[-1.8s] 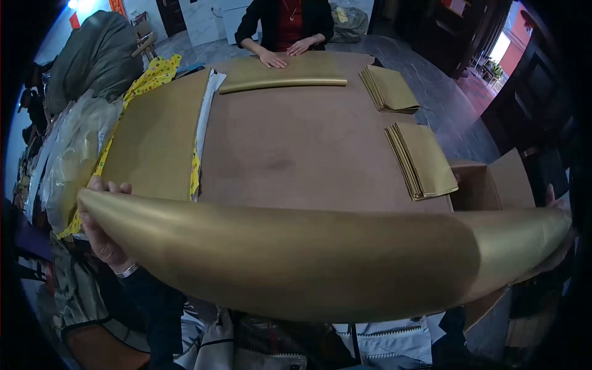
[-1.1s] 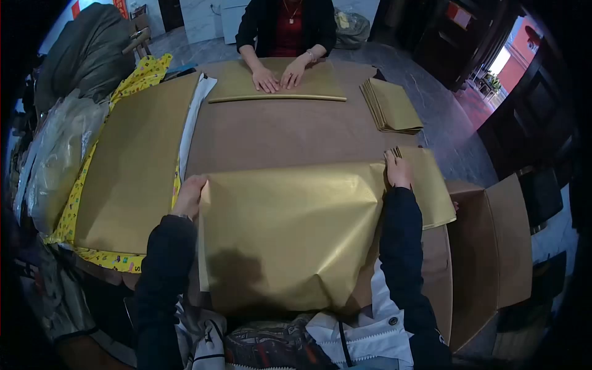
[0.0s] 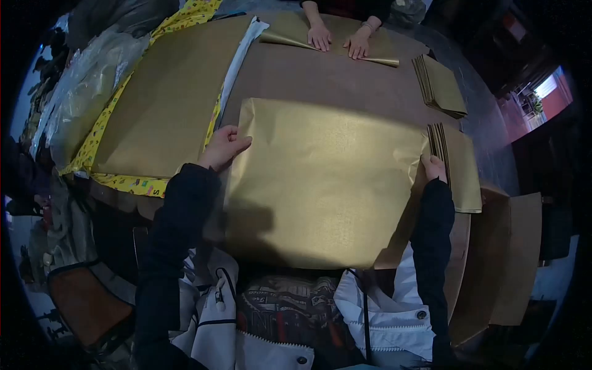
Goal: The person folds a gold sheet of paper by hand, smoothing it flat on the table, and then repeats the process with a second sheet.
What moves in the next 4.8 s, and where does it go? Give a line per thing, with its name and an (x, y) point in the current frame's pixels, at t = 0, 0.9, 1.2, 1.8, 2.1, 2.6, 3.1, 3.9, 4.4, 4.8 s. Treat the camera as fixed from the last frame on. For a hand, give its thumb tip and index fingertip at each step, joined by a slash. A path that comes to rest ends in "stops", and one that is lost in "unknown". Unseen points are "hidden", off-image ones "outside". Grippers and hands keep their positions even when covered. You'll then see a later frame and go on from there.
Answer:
large gold paper sheet: (324, 182) (325, 175) (325, 172) (324, 171) (327, 164) (324, 166) (324, 160) stops
left hand: (250, 138)/(248, 138) (247, 110)/(253, 112) (241, 110)/(247, 109) (250, 113)/(254, 114) (252, 103)/(255, 103) (250, 104)/(247, 109) (254, 88)/(251, 97) (257, 77)/(255, 77) (256, 82)/(253, 80) (254, 88)/(252, 84)
right hand: (421, 157)/(424, 165) (421, 142)/(422, 149) (417, 142)/(413, 149) (414, 145)/(413, 151) (413, 148)/(414, 156) (414, 146)/(413, 153) (418, 146)/(416, 148) (418, 145)/(418, 155) (418, 144)/(418, 154) (413, 147)/(414, 154)

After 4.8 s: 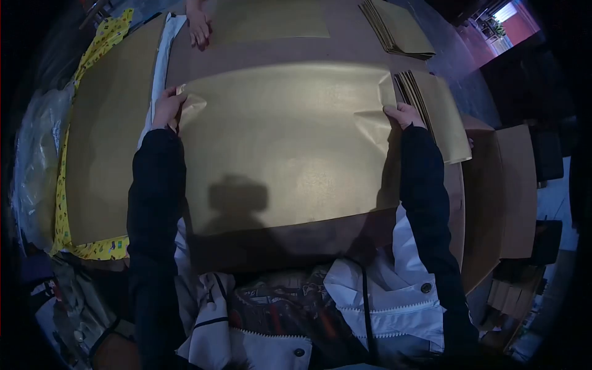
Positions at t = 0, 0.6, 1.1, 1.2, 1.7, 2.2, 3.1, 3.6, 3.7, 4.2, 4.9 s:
large gold paper sheet: (285, 143) (285, 147) (283, 137) (280, 139) (283, 139) (275, 140) (289, 145) (291, 145) (291, 147) (289, 149) (290, 154)
left hand: (185, 94)/(183, 89) (190, 115)/(180, 105) (183, 119)/(168, 108) (183, 125)/(165, 112) (187, 126)/(174, 113) (187, 125)/(173, 112) (184, 126)/(174, 114) (179, 124)/(169, 113) stops

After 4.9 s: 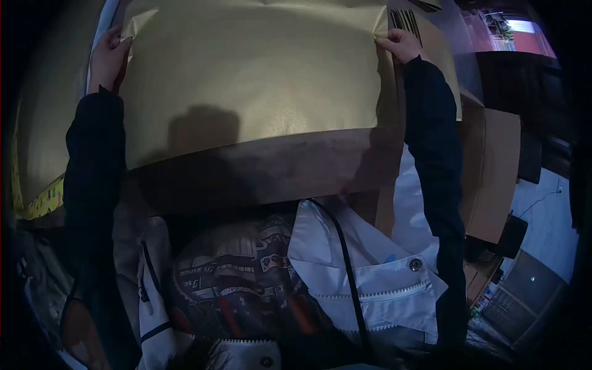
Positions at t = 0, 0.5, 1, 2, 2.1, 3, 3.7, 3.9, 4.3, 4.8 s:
large gold paper sheet: (253, 67) (242, 60) (235, 50) (234, 60) (234, 58) (229, 52) (244, 53) (251, 49) (293, 49) (294, 49)
left hand: (130, 36)/(120, 29) (131, 37)/(121, 26) (134, 35)/(127, 27) (131, 38)/(129, 33) (131, 38)/(131, 33) (152, 84)/(137, 52) (198, 106)/(190, 78) (202, 108)/(190, 74) (201, 108)/(190, 71) (183, 122)/(182, 100)
right hand: (375, 40)/(383, 44) (383, 41)/(386, 42) (383, 40)/(392, 44) (380, 39)/(371, 28) (379, 38)/(369, 27) (374, 35)/(361, 21) (360, 34)/(356, 25) (354, 35)/(352, 27) (203, 87)/(207, 61) (286, 54)/(292, 35)

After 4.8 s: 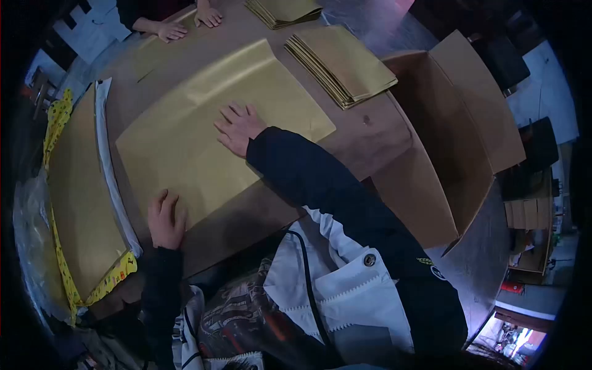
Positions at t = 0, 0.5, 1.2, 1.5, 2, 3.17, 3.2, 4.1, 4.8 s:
large gold paper sheet: (225, 129) (199, 144) (210, 139) (212, 137) (217, 133) (194, 150) (194, 150) (191, 148) (192, 135)
left hand: (181, 211)/(174, 197) (183, 211)/(174, 198) (139, 183)/(132, 176) (141, 183)/(133, 177) (169, 195)/(158, 183) (197, 207)/(195, 196) (198, 210)/(197, 199) (207, 216)/(201, 210) (194, 194)/(195, 183)
right hand: (222, 135)/(220, 120) (244, 143)/(240, 130) (244, 145)/(243, 131) (245, 143)/(246, 130) (205, 172)/(204, 162) (223, 145)/(221, 127) (223, 145)/(221, 126) (196, 171)/(189, 155) unknown

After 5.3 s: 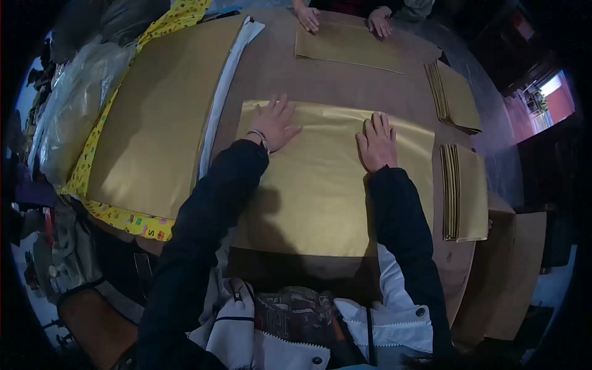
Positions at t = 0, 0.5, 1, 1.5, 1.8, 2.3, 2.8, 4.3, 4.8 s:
left hand: (297, 126)/(290, 103) (231, 61)/(245, 61) (292, 125)/(285, 101) (278, 118)/(275, 99) (279, 118)/(275, 100) (280, 118)/(276, 98) (391, 147)/(389, 124) (268, 112)/(263, 96) (273, 88)/(265, 84)
right hand: (361, 135)/(369, 120) (361, 134)/(368, 121) (359, 134)/(367, 119) (293, 134)/(298, 114) (356, 131)/(362, 112) (409, 131)/(418, 120) (405, 131)/(412, 118) (408, 128)/(420, 118) (305, 89)/(307, 80)

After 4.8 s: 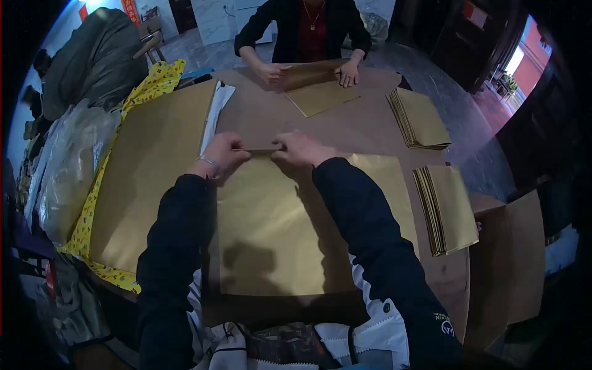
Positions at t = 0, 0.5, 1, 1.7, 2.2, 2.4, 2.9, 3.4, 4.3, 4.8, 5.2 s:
large gold paper sheet: (314, 222) (273, 147) (345, 139) (307, 272) (312, 287) (309, 288) (318, 292) (318, 287) (310, 238) stops
left hand: (247, 156)/(240, 152) (168, 186)/(164, 164) (248, 143)/(247, 131) (236, 292)/(236, 288) (244, 317)/(249, 316) (244, 318)/(249, 313) (252, 316)/(250, 308) (245, 309)/(246, 307) (239, 262)/(238, 251) (238, 258)/(235, 245) (238, 257)/(235, 243)
right hand: (275, 153)/(276, 143) (338, 59)/(340, 51) (436, 74)/(436, 75) (440, 258)/(438, 245) (389, 319)/(381, 314) (393, 310)/(383, 303) (390, 298)/(386, 282) (380, 292)/(374, 283) (381, 245)/(385, 252) stops

